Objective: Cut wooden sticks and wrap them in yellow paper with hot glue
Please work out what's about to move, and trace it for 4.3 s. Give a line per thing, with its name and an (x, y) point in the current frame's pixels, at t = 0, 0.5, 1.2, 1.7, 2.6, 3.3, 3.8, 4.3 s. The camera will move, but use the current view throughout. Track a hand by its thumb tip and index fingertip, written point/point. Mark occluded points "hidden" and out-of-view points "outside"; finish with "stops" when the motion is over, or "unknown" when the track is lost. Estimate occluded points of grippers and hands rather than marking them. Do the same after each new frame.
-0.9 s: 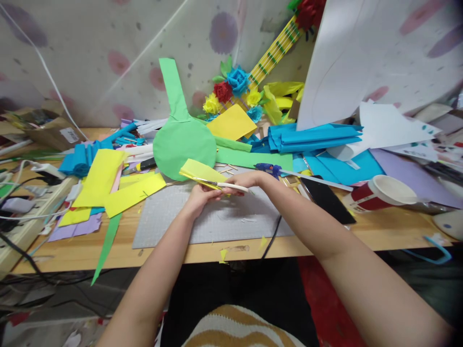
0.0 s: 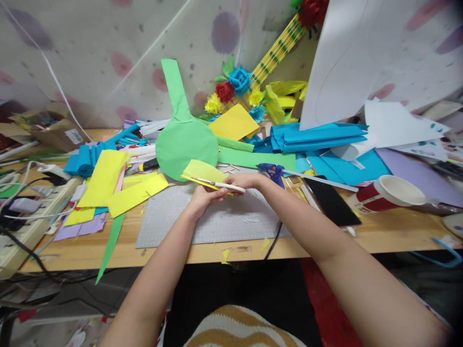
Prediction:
white-handled scissors: (213, 184) (214, 183) (208, 181) (205, 180) (234, 182) (234, 187) stops
blue hot glue gun: (272, 171) (272, 171) (272, 171) (272, 171) (272, 171) (273, 171) (244, 177) (244, 179)
stick wrapped in yellow paper: (201, 183) (202, 183) (201, 182) (200, 182) (189, 180) stops
left hand: (227, 191)/(226, 186) (227, 194)/(226, 187) (227, 193)/(227, 186) (227, 192)/(227, 187) (209, 182)/(201, 180) (213, 182)/(210, 180) stops
right hand: (219, 195)/(226, 197) (218, 193)/(226, 198) (211, 193)/(216, 196) (208, 190)/(214, 194) (244, 191)/(246, 186) (267, 177)/(275, 175) (242, 182)/(246, 190) (240, 186)/(242, 188)

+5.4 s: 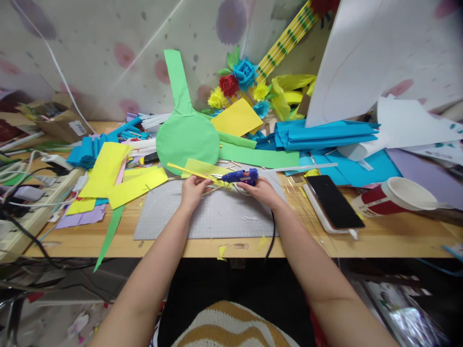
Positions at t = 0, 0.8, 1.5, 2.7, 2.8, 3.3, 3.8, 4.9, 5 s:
blue hot glue gun: (241, 176) (236, 176) (230, 171) (215, 162) (214, 162) (206, 156) (231, 142) (268, 168) (268, 167)
right hand: (238, 184)/(237, 180) (233, 183)/(232, 177) (226, 179)/(226, 174) (212, 171)/(211, 168) (211, 171)/(211, 168) (204, 166)/(203, 163) (227, 149)/(230, 159) (263, 176)/(276, 173) (266, 181)/(281, 179)

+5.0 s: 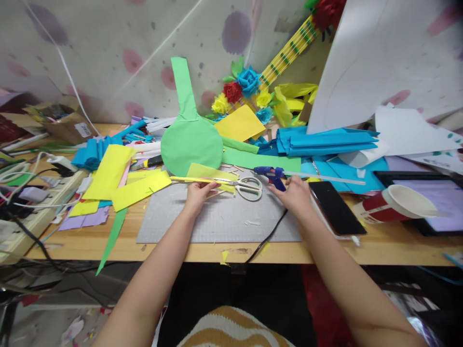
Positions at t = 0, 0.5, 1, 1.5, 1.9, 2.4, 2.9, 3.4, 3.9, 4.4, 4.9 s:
stick wrapped in yellow paper: (195, 180) (199, 181) (199, 182) (203, 179) (203, 178) (202, 178) (204, 176) (204, 178) stops
left hand: (218, 182)/(213, 181) (218, 183)/(214, 182) (218, 182)/(215, 181) (217, 181)/(216, 178) (219, 183)/(216, 177) (217, 182)/(207, 172) (213, 177)/(210, 186) (215, 178)/(213, 182) (205, 172)/(209, 180) (201, 172)/(203, 177) (211, 177)/(207, 184)
right hand: (268, 186)/(283, 184) (218, 186)/(222, 175) (218, 184)/(223, 173) (222, 181)/(228, 174) (223, 181)/(228, 175) (223, 182)/(227, 177) (224, 179)/(227, 180) (221, 183)/(223, 186) (222, 184)/(223, 188) stops

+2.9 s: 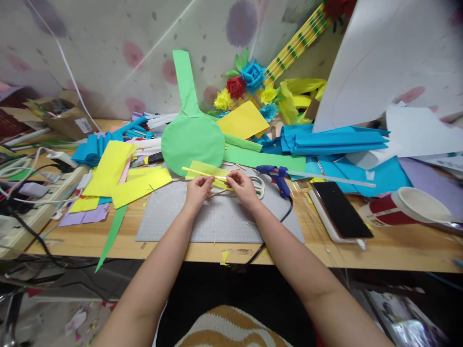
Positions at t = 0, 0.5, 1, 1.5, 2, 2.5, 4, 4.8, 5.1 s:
left hand: (215, 175)/(211, 185) (217, 176)/(215, 180) (206, 170)/(210, 178) (202, 170)/(204, 175) (212, 175)/(208, 182) (216, 177)/(212, 182) (191, 164)/(200, 171) (188, 165)/(190, 168) (191, 166)/(193, 170)
right hand: (225, 178)/(229, 178) (222, 181)/(224, 185) (224, 183)/(224, 186) (224, 186)/(224, 189) (224, 186)/(223, 190) (223, 186)/(223, 192) (228, 186)/(229, 191) (228, 189)/(227, 187) (226, 186)/(227, 191)

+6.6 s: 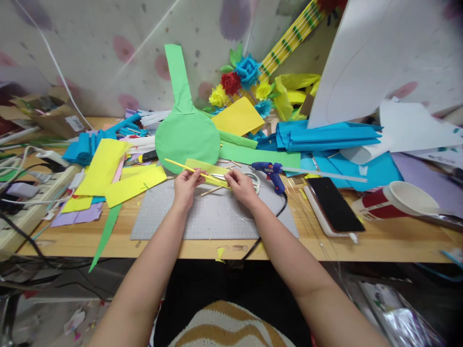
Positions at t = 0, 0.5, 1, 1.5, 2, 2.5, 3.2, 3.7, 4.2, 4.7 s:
white-handled scissors: (231, 178) (231, 178) (231, 178) (231, 178) (231, 179) (232, 179) (238, 168) (218, 179) stops
left hand: (201, 170)/(200, 170) (203, 171)/(202, 170) (203, 171)/(201, 169) (202, 170)/(201, 170) (195, 167)/(196, 171) (192, 166)/(193, 171) (191, 169)/(193, 170) stops
right hand: (225, 176)/(226, 181) (216, 183)/(219, 189) (217, 181)/(220, 185) (219, 186)/(222, 187) (234, 184)/(235, 186) (246, 181)/(241, 178) (229, 182)/(239, 174) (217, 191)/(224, 183) stops

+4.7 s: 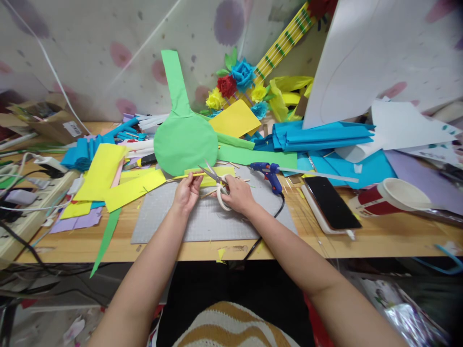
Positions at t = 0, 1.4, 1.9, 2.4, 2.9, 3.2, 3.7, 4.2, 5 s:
white-handled scissors: (218, 180) (219, 181) (220, 181) (219, 182) (220, 182) (226, 177) (221, 183) (221, 183) (234, 172)
stick wrapped in yellow paper: (189, 175) (188, 176) (189, 176) (189, 177) (189, 176) (190, 176) (190, 176) (190, 177) (202, 168)
left hand: (192, 173)/(194, 172) (192, 172)/(195, 173) (190, 172)/(194, 174) (192, 174)/(196, 174) (191, 174)/(194, 174) (191, 173)/(196, 173) (193, 176)/(194, 174) (193, 176)/(194, 174) (202, 170)/(206, 173)
right hand: (216, 191)/(224, 186) (218, 192)/(225, 189) (219, 188)/(228, 190) (219, 193)/(226, 190) (218, 191)/(227, 190) (221, 188)/(229, 187) (218, 193)/(227, 191) (218, 193)/(228, 192) (230, 183)/(236, 183)

